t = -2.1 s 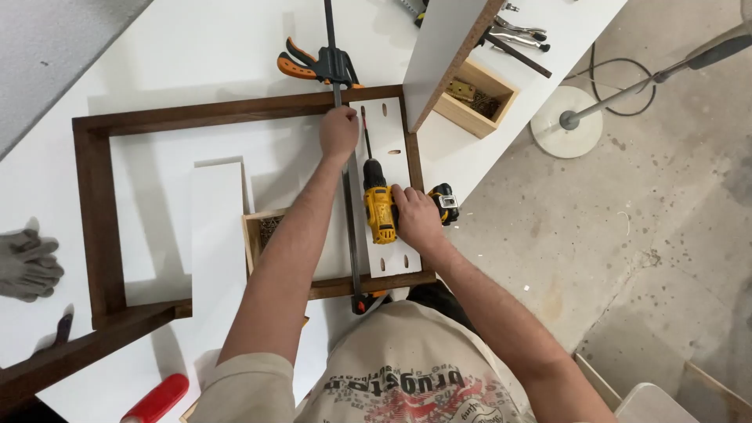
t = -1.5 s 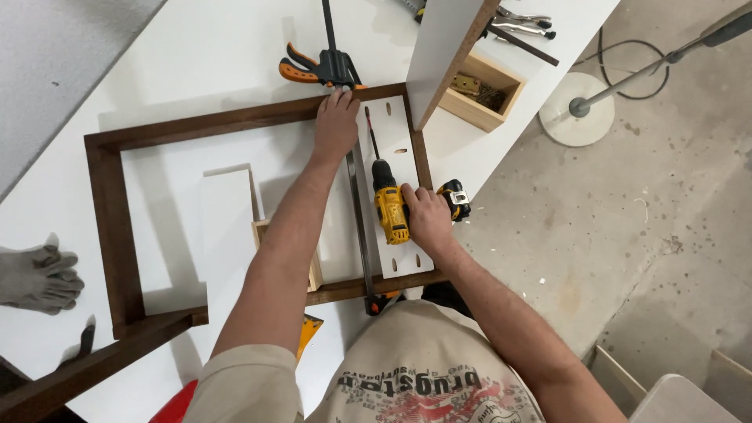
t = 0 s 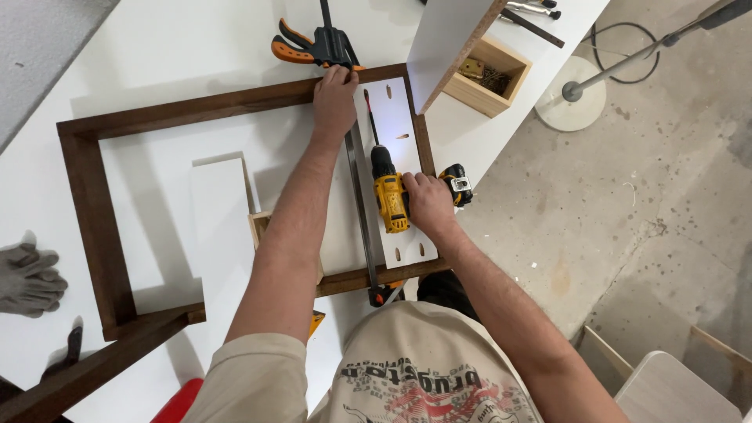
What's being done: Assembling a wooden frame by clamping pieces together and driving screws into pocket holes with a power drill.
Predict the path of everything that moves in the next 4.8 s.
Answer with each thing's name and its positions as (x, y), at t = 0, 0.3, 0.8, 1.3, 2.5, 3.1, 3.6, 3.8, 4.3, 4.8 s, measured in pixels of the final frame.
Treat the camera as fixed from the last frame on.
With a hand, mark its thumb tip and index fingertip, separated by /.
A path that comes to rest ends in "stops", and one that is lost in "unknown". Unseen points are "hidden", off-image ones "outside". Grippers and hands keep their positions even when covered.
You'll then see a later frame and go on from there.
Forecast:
yellow cordless drill: (391, 197) (391, 197) (391, 196) (391, 196) (393, 195) (455, 212) (460, 234) (454, 242) (453, 239) (412, 217)
left hand: (345, 94)/(356, 76) (345, 95)/(356, 76) (344, 97)/(356, 76) (344, 99)/(356, 76) (346, 102)/(355, 77) (384, 155)/(399, 124) (418, 227)/(432, 211) (413, 240)/(418, 233) (418, 237)/(430, 222) (348, 106)/(359, 87)
right hand: (408, 197)/(407, 183) (407, 196)/(407, 183) (407, 194)/(405, 181) (409, 193)/(405, 178) (415, 193)/(408, 173) (443, 220)/(446, 201) (440, 245)/(440, 236) (439, 253)/(436, 239) (444, 247)/(441, 228) (427, 214)/(425, 188)

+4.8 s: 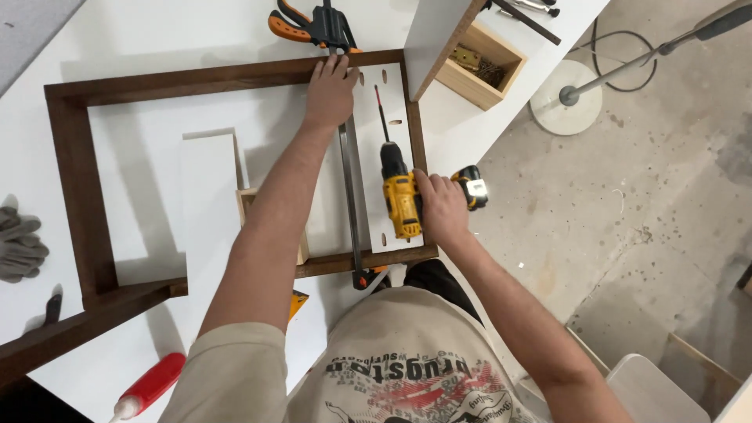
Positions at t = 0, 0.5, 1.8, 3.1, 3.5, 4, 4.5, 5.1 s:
yellow cordless drill: (402, 200) (381, 179) (382, 180) (457, 269) (462, 274) (456, 281) (459, 284) (453, 270)
small screw: hidden hidden hidden hidden hidden (328, 199) (351, 179) (379, 155)
left hand: (345, 87)/(357, 69) (344, 88)/(353, 66) (344, 90)/(354, 67) (283, 240)/(285, 239) (282, 233)/(284, 235) (321, 202)/(316, 191) (345, 173)/(341, 169) (383, 149)/(373, 145)
right hand: (417, 198)/(416, 172) (400, 176)/(397, 155) (400, 179)/(399, 166) (450, 273)/(454, 258) (451, 274)/(456, 259) (444, 281)/(447, 271) (449, 284)/(451, 273) (452, 257)/(453, 236)

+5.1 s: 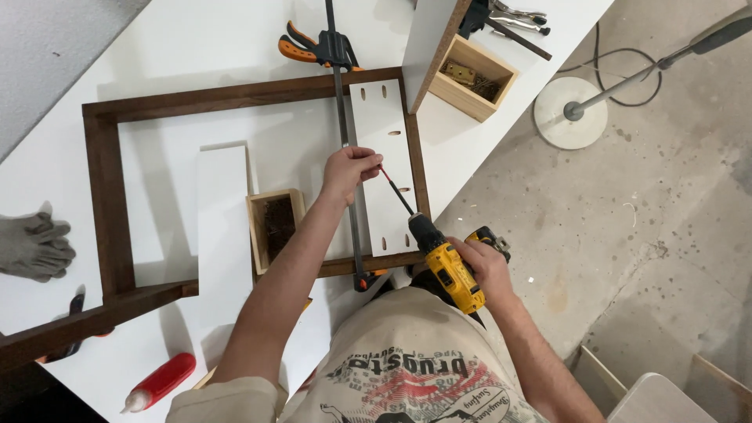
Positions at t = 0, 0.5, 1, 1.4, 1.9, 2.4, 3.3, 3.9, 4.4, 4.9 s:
yellow cordless drill: (450, 271) (436, 222) (409, 196) (407, 190) stops
small screw: (378, 163) (394, 123) (386, 104) (386, 98) hidden hidden hidden hidden hidden hidden
left hand: (382, 157)/(373, 154) (398, 113)/(388, 114) (390, 103)/(385, 99) (389, 105)/(385, 98) (382, 82)/(378, 72) stops
right hand: (449, 259)/(449, 239) (439, 216)/(443, 196) (427, 192)/(420, 172) (426, 187)/(418, 166) (420, 191)/(419, 170) (419, 190)/(419, 175) (416, 189)/(418, 173) (420, 187)/(418, 168) (423, 185)/(418, 161) (420, 184)/(417, 169)

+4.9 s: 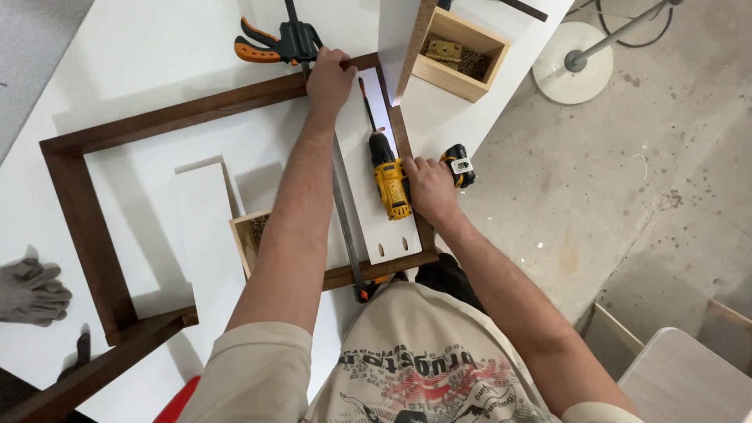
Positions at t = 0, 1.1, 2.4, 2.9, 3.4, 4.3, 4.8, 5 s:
yellow cordless drill: (392, 186) (499, 274) (454, 146) (457, 144) (457, 147) (480, 177) (486, 180) (483, 173)
left hand: (353, 67)/(350, 63) (328, 203)/(323, 211) (395, 275)/(378, 260) (285, 261)/(285, 260) (286, 265)/(289, 270) (286, 263)/(290, 270) (311, 249)/(312, 240) (319, 244)/(319, 235)
right hand: (411, 180)/(406, 164) (473, 264)/(479, 256) (432, 163)/(434, 151) (440, 166)/(444, 144) (435, 164)/(440, 151) (448, 189)/(455, 179) (455, 205)/(460, 190) (450, 200)/(455, 186)

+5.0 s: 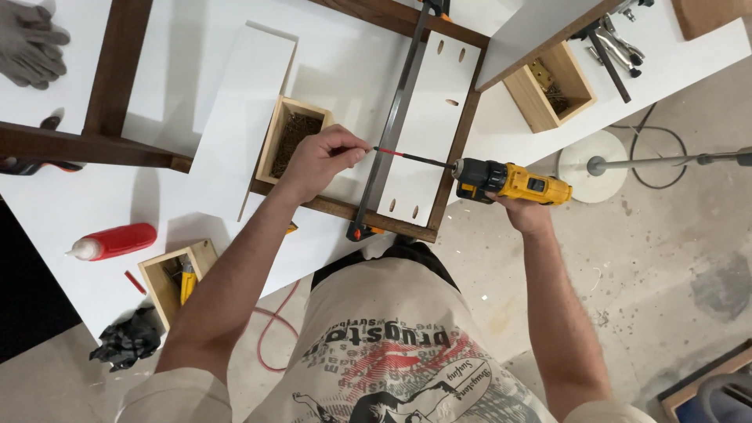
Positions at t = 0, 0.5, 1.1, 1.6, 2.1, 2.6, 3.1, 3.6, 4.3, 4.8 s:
yellow cordless drill: (518, 183) (528, 174) (527, 164) (516, 143) stops
small screw: (370, 148) (373, 152) (378, 155) (408, 63) (414, 67) (411, 72) (407, 73) (410, 69) hidden hidden
left hand: (362, 153)/(367, 145) (373, 153)/(378, 150) (380, 156)/(384, 151) (379, 181)/(362, 160) (445, 180)/(457, 161) (446, 169)/(460, 145) (445, 167)/(460, 144) (390, 204)/(367, 183) (381, 209)/(375, 204) (371, 204)/(372, 206)
right hand: (477, 191)/(488, 182) (484, 188)/(495, 177) (490, 184)/(496, 170) (487, 148)/(497, 142) (484, 150)/(491, 139) (484, 150)/(494, 137) (481, 150)/(489, 140) (471, 192)/(480, 195) (359, 163)/(360, 159) (353, 167)/(360, 172)

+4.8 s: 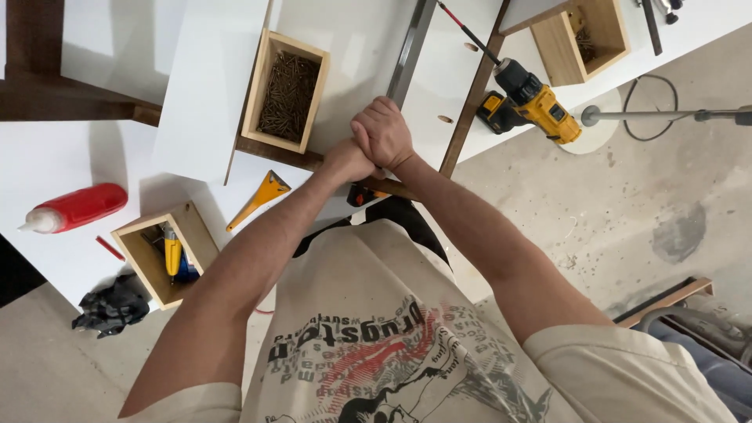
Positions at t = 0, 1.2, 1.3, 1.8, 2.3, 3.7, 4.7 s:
left hand: (372, 167)/(372, 167) (383, 176)/(374, 168) (383, 177)/(372, 168) (383, 178)/(371, 168) (381, 180)/(369, 167) (387, 171)/(369, 160) (388, 164)/(373, 152)
right hand: (352, 124)/(359, 128) (424, 190)/(440, 183) (422, 190)/(440, 182) (425, 189)/(439, 182) (426, 192)/(439, 182) (451, 201)/(409, 167) (446, 190)/(431, 178)

